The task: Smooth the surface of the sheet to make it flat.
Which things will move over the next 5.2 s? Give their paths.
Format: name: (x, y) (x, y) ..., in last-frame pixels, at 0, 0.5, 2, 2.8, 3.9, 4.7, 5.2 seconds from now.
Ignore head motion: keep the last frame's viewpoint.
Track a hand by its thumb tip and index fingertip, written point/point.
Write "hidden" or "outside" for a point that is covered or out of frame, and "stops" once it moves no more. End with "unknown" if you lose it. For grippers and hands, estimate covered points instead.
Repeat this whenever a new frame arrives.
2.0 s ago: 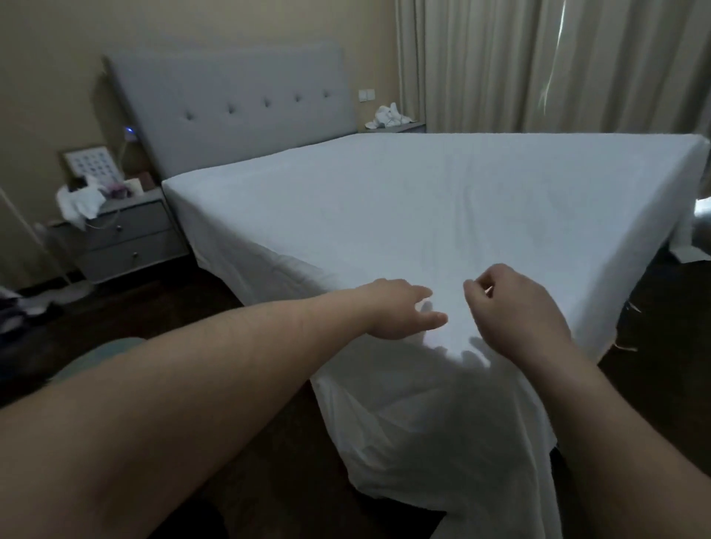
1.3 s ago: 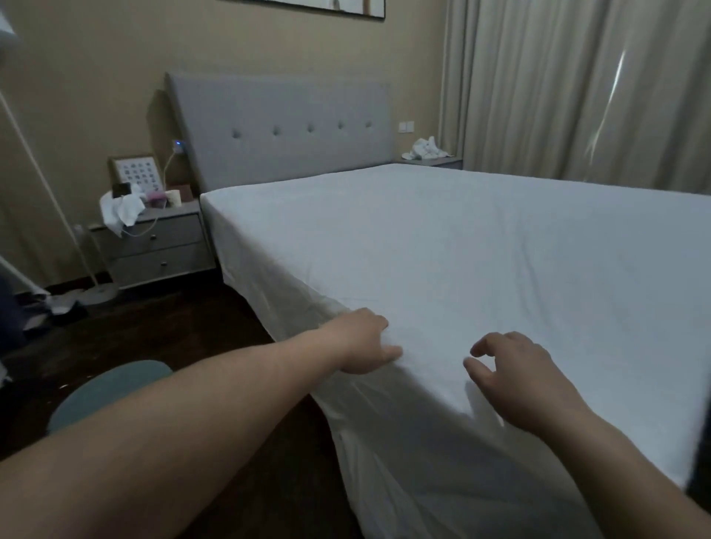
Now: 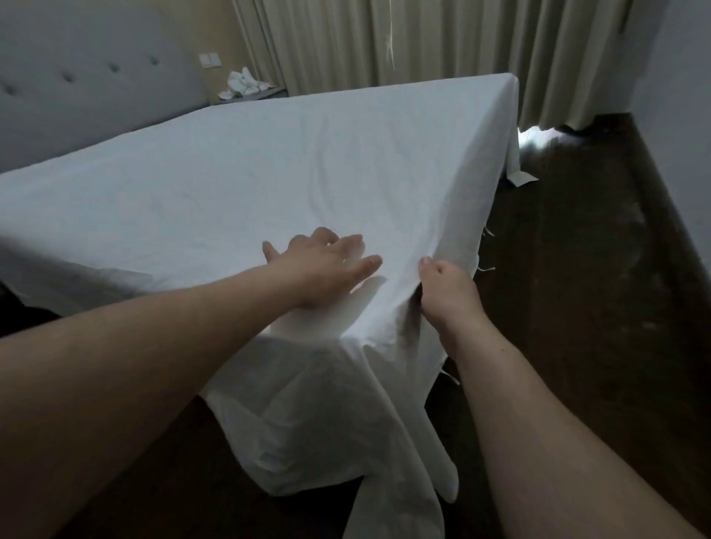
white bed sheet: (294, 189) (291, 188) (239, 168) (239, 168) (239, 168) (239, 168) (443, 62)
left hand: (376, 258)/(362, 239) (361, 250)/(345, 237) outside outside outside (497, 44)/(508, 51) (504, 77)/(513, 78)
right hand: (428, 253)/(416, 276) (437, 234)/(438, 234) outside outside outside (484, 41)/(472, 55) (497, 71)/(485, 77)

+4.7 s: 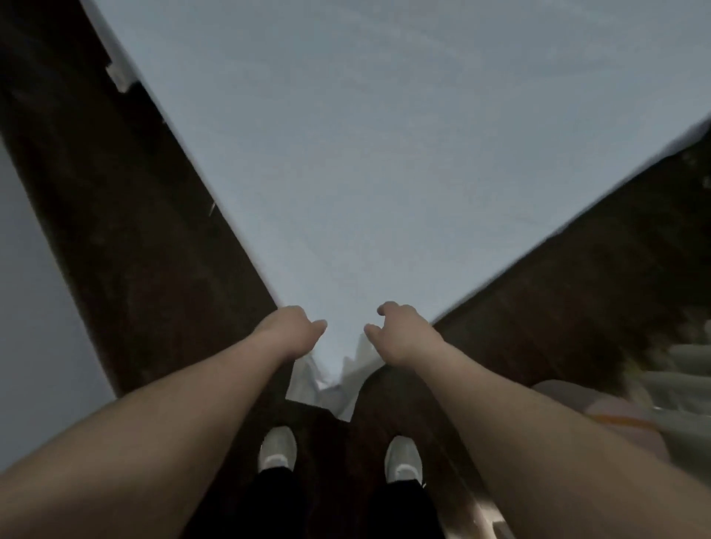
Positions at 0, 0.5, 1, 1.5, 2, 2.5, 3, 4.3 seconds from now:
white bed sheet: (389, 122) (371, 217) (365, 201) (371, 182) (420, 43) stops
left hand: (323, 319)/(304, 335) (325, 357)/(318, 376) (311, 346)/(308, 338) (346, 339)/(360, 302) (334, 327)/(348, 304) outside unknown
right hand: (368, 321)/(382, 307) (355, 366)/(363, 342) (361, 335)/(366, 302) (369, 319)/(377, 286) (410, 320)/(414, 279) outside unknown

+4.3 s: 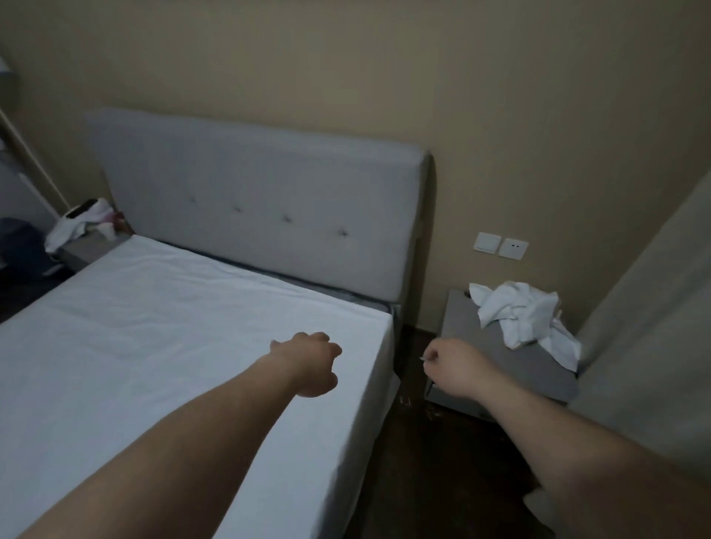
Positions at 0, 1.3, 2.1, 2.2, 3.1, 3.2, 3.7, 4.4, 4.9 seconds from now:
white bed sheet: (161, 356) (312, 317) (318, 316) (316, 317) (317, 314) (318, 314) (318, 312) (323, 317) (315, 323)
left hand: (332, 374)/(337, 349) (387, 328)/(378, 315) (389, 331)/(385, 319) (388, 331)/(380, 315) (389, 328)/(379, 312) (389, 327)/(380, 311) (392, 327)/(383, 307) (394, 327)/(364, 327) (370, 338)/(343, 335)
right hand: (428, 363)/(434, 365) (390, 316)/(391, 326) (390, 318)/(394, 324) (390, 321)/(394, 324) (393, 317)/(398, 319) (393, 315)/(398, 319) (398, 309)/(402, 314) (380, 319)/(386, 337) (359, 318)/(355, 308)

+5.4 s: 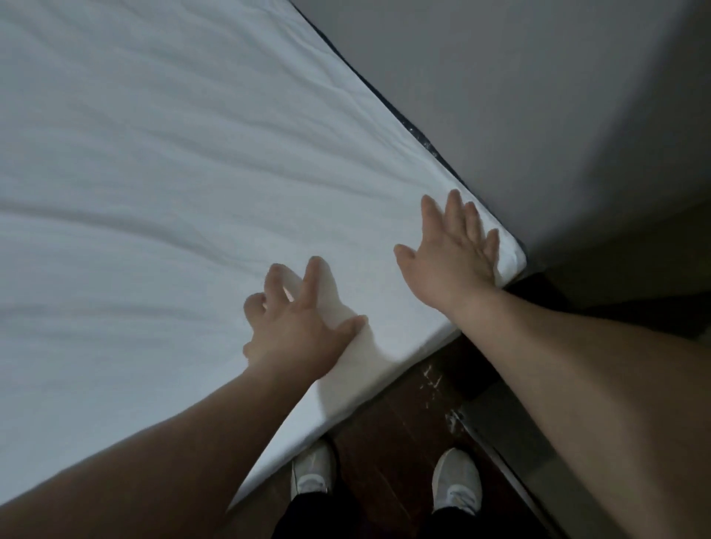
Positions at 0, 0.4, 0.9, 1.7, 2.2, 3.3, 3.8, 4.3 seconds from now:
white bed sheet: (194, 217) outside outside outside outside outside outside outside
left hand: (365, 315)/(318, 259) (250, 351)/(222, 315) unknown
right hand: (402, 244)/(427, 196) (310, 278)/(330, 223) unknown

